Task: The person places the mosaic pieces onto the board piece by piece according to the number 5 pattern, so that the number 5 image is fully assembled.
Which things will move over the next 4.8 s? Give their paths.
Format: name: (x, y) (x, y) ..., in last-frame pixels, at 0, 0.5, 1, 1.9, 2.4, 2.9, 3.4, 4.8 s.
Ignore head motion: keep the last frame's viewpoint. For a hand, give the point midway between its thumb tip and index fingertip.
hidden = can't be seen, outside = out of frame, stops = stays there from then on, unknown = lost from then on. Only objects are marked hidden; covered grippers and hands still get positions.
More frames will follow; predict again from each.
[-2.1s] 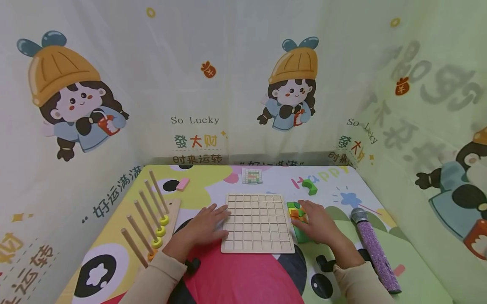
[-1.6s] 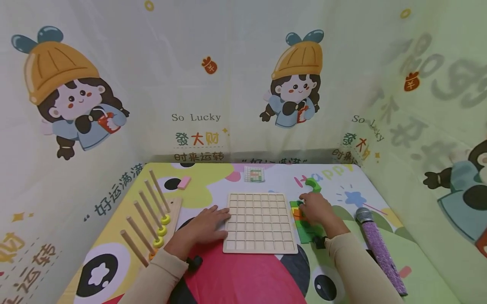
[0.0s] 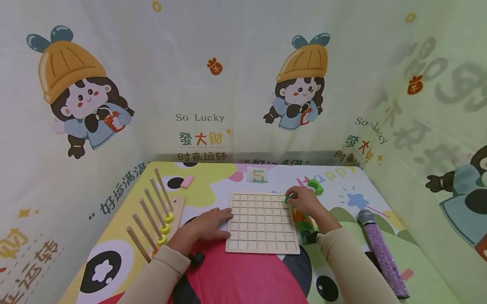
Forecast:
dark green angled mosaic tile: (288, 198) (272, 199) (256, 202) (252, 204) stops
right hand: (288, 200) (272, 200) (257, 203) (252, 204) (251, 205) (260, 211) (285, 212) (312, 211)

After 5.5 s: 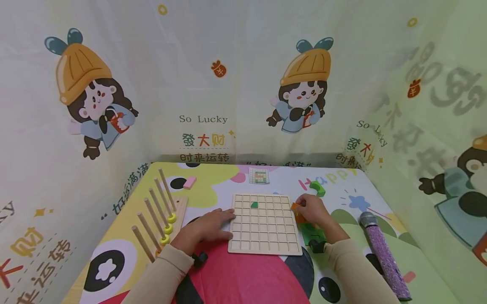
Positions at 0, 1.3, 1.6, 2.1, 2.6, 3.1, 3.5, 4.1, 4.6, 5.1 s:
orange square mosaic tile: (295, 207) (255, 210) stops
right hand: (297, 209) (256, 212) (254, 212) (254, 213) (261, 213) (284, 211) (300, 214) (302, 218) (303, 216) (296, 212)

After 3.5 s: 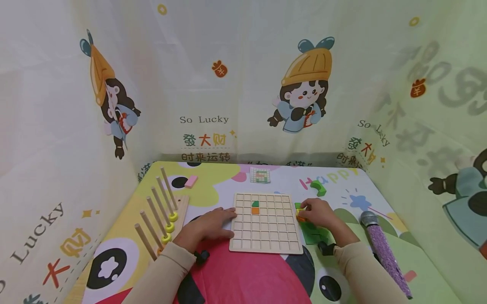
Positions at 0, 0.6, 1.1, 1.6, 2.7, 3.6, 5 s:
orange square mosaic tile: (301, 212) (302, 213) (301, 213) (295, 210) (256, 216) stops
right hand: (301, 213) (303, 217) (304, 215) (297, 211) (257, 217) (255, 219) (295, 220)

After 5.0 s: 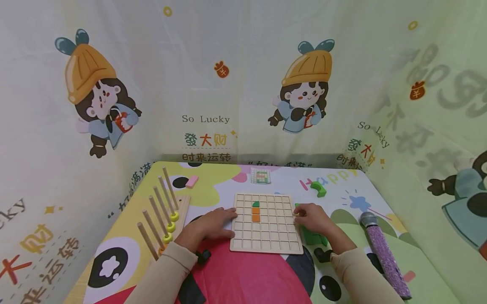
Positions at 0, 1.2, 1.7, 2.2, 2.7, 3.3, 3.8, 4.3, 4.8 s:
orange square mosaic tile: hidden (301, 219) (302, 216) (295, 213) (277, 213) (264, 217) stops
right hand: (295, 220) (302, 223) (303, 220) (296, 216) (278, 215) (266, 219) (264, 220) (269, 221) (296, 219)

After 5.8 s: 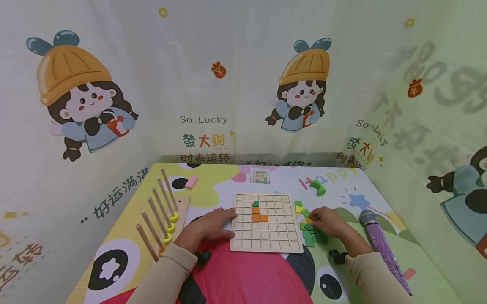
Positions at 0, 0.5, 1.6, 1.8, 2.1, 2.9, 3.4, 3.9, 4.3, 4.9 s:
orange square mosaic tile: (310, 220) (310, 221) (309, 219) (305, 217) (291, 216) (273, 217) stops
right hand: (312, 224) (312, 224) (311, 220) (305, 219) (292, 219) (274, 219) (272, 220) (273, 220) (286, 212) (300, 205)

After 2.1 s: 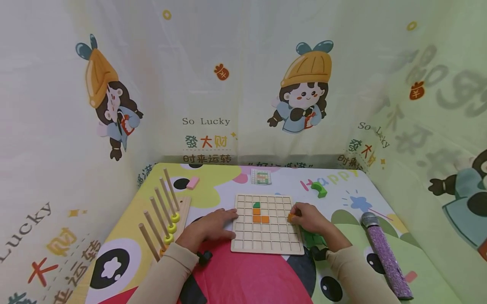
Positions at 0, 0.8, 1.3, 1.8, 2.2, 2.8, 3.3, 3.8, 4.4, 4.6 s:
orange square mosaic tile: (291, 217) (274, 218) stops
light green square mosaic tile: (299, 205) (299, 205) (299, 205) (299, 205) (299, 205) (299, 205) (299, 204) (300, 205) (285, 203) (277, 203)
right hand: (292, 220) (275, 220) (273, 221) (274, 221) (287, 213) (301, 206) (301, 207) (302, 208) (286, 205) (278, 205)

